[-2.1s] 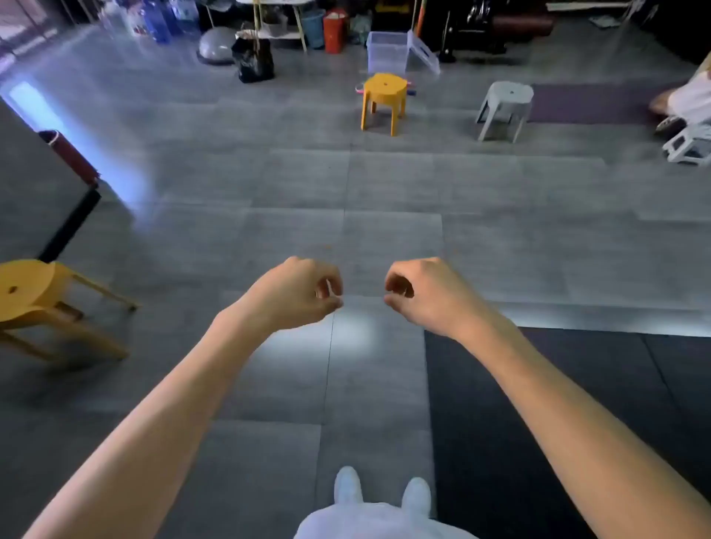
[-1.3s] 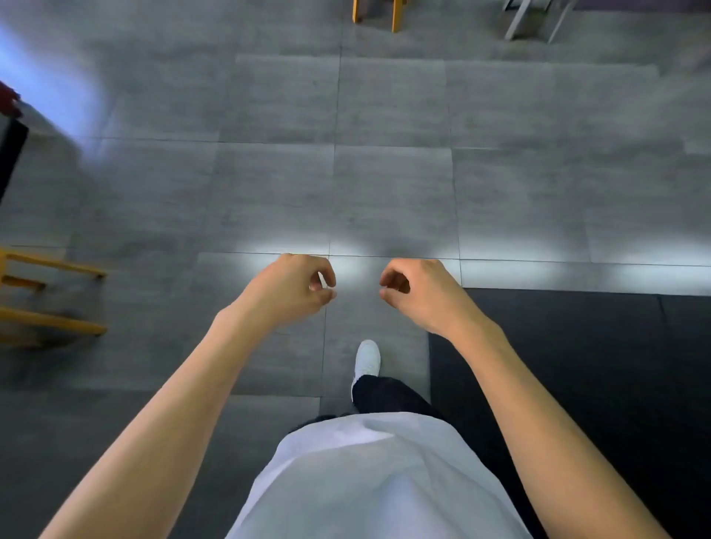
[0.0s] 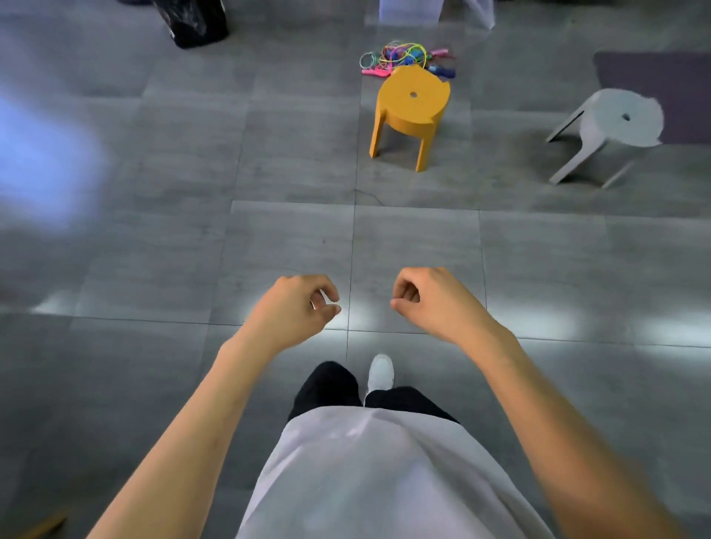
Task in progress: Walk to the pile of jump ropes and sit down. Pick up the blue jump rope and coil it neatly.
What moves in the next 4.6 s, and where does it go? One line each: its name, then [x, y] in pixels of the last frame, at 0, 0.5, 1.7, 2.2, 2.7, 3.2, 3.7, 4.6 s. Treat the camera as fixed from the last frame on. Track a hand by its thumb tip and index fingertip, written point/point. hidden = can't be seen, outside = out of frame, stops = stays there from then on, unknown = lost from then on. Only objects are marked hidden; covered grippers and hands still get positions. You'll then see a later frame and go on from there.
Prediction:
left hand: [336, 306]/[336, 305] [295, 76]/[294, 72] outside outside outside [416, 2]/[416, 2] [397, 2]/outside [395, 25]/[398, 25]
right hand: [395, 304]/[399, 304] [353, 75]/[355, 72] outside outside outside [432, 2]/outside [436, 4]/outside [429, 21]/[429, 17]

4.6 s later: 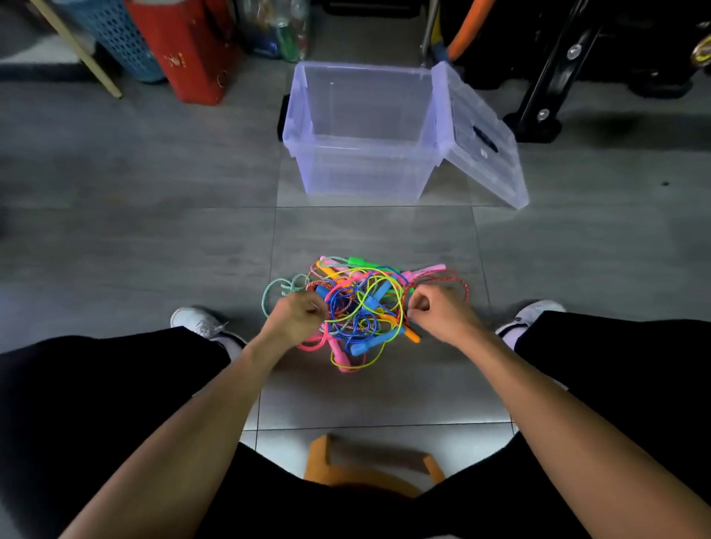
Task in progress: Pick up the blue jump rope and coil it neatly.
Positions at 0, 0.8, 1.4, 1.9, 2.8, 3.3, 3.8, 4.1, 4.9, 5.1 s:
blue-handled jump rope with red cord: [444, 278] [444, 278] [444, 278] [444, 289] [467, 290] [387, 313] [377, 248] [344, 226] [339, 191] [357, 192]
left hand: [318, 317]/[326, 318] [373, 302]/[377, 301] [375, 293]/[380, 291] [368, 306]/[371, 296] [407, 300]/[412, 305] [407, 289]/[395, 285] [364, 268]/[381, 248] [355, 241]/[373, 220] [342, 215]/[340, 183] [369, 230]/[383, 221]
right hand: [413, 314]/[412, 313] [443, 319]/[441, 317] [449, 329]/[449, 329] [433, 320]/[431, 320] [444, 321]/[451, 312] [444, 321]/[445, 315] [400, 284]/[398, 250] [397, 273]/[391, 269] [379, 225]/[385, 244] [368, 218]/[372, 235]

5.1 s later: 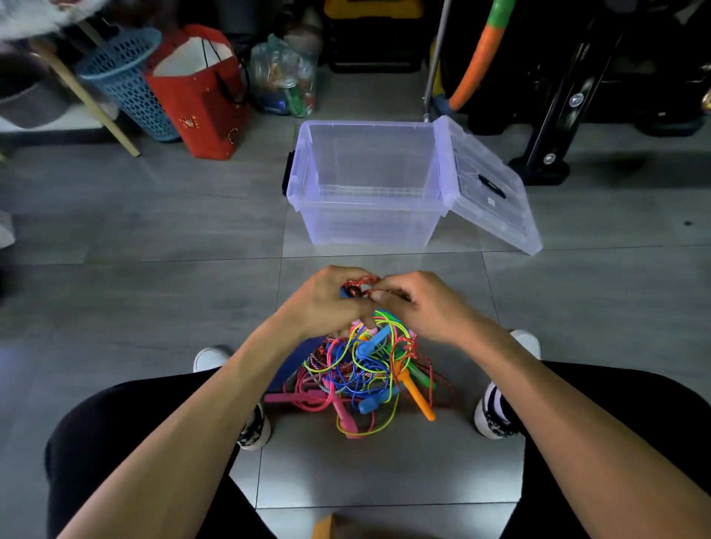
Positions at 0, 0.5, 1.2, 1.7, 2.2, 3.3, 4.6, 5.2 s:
blue-handled jump rope with red cord: [347, 291] [306, 304] [305, 261] [349, 238] [301, 266] [338, 252] [331, 254] [330, 284]
left hand: [369, 304]/[383, 294] [325, 247]/[323, 248] [323, 201]/[322, 209] [362, 239]/[340, 184] [334, 202]/[337, 207] [346, 213]/[349, 224] [360, 229]/[362, 221] [375, 249]/[377, 228]
right hand: [367, 292]/[372, 309] [420, 286]/[419, 305] [407, 258]/[419, 274] [395, 246]/[406, 262] [398, 244]/[422, 263] [411, 238]/[414, 251] [414, 230]/[411, 243] [393, 241]/[398, 256]

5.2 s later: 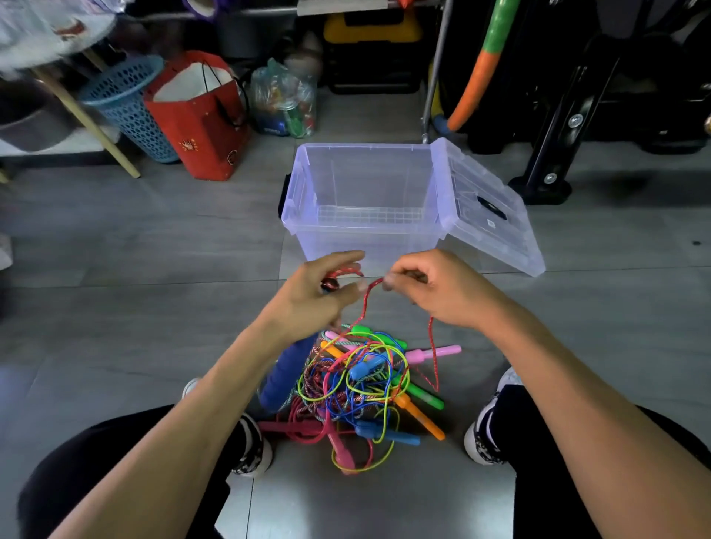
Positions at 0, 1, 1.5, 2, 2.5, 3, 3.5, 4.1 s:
blue-handled jump rope with red cord: [317, 322] [332, 285] [304, 306] [360, 289] [329, 258] [345, 273] [354, 280] [329, 286]
left hand: [364, 284]/[367, 262] [331, 276]/[337, 263] [324, 247]/[325, 260] [382, 291]/[397, 257] [298, 264]/[308, 264] [341, 242]/[348, 250] [373, 278]/[379, 259] [342, 291]/[337, 251]
right hand: [384, 276]/[389, 291] [393, 272]/[401, 285] [389, 268]/[393, 282] [378, 276]/[387, 292] [415, 261]/[414, 276] [377, 262]/[381, 277] [374, 254]/[373, 277] [382, 264]/[379, 285]

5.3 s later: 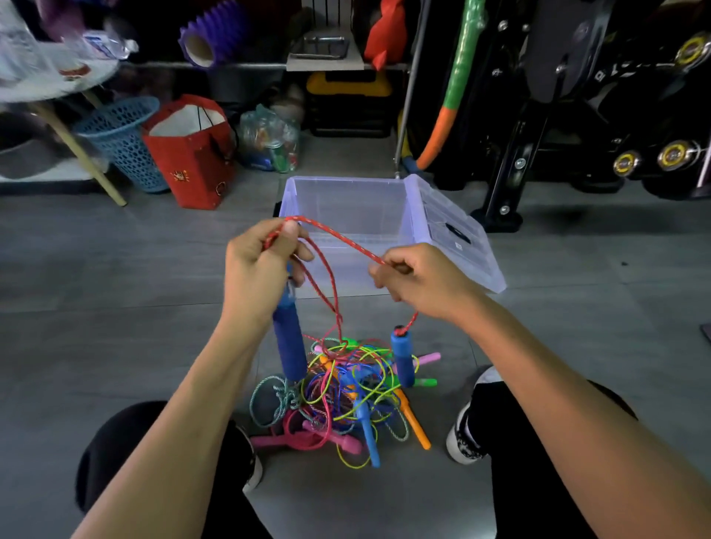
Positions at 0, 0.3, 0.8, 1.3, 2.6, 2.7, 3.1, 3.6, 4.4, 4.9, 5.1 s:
blue-handled jump rope with red cord: [328, 289] [340, 289] [347, 299] [367, 330] [396, 320] [395, 322] [399, 319] [391, 311] [395, 315] [402, 315] [396, 313]
left hand: [290, 226]/[305, 237] [333, 294]/[332, 286] [318, 247]/[328, 255] [338, 272]/[347, 282] [401, 313]/[394, 307] [398, 312]/[394, 315] [388, 331]/[384, 326] [387, 329]/[383, 313] [383, 321]/[383, 310] [401, 339]/[385, 300] [381, 349]/[368, 292]
right hand: [369, 265]/[382, 289] [388, 265]/[392, 290] [400, 284]/[425, 303] [412, 293]/[412, 308] [393, 280]/[402, 300] [395, 280]/[407, 295] [440, 274]/[437, 272] [431, 268]/[444, 262] [423, 269]/[427, 291] [434, 264]/[441, 299] [433, 265]/[442, 298]

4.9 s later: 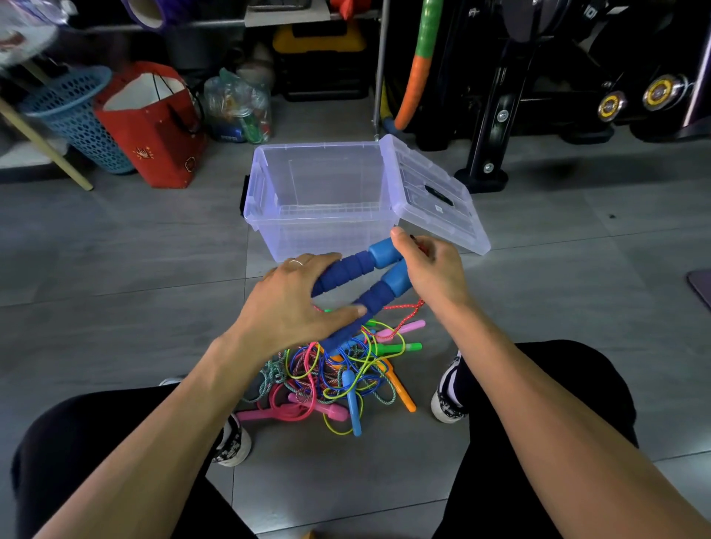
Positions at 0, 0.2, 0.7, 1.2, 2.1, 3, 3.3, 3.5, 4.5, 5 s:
blue-handled jump rope with red cord: [364, 283] [360, 281] [354, 285] [323, 234] [341, 316] [322, 303] [312, 293] [294, 263] [337, 330] [313, 280]
left hand: [360, 308]/[346, 269] [346, 320]/[331, 261] [326, 312]/[323, 287] [320, 296]/[308, 283] [303, 320]/[312, 298] [268, 336]/[279, 303] [268, 322]/[275, 293] [265, 315]/[261, 298] [294, 340]/[312, 303] [282, 320]/[277, 298]
right hand: [396, 227]/[406, 264] [396, 228]/[406, 263] [386, 236]/[388, 263] [385, 259]/[378, 286] [365, 292]/[381, 305] [383, 310]/[385, 254] [347, 308]/[337, 303] [335, 299]/[341, 314] [354, 289]/[371, 312] [339, 312]/[353, 328]

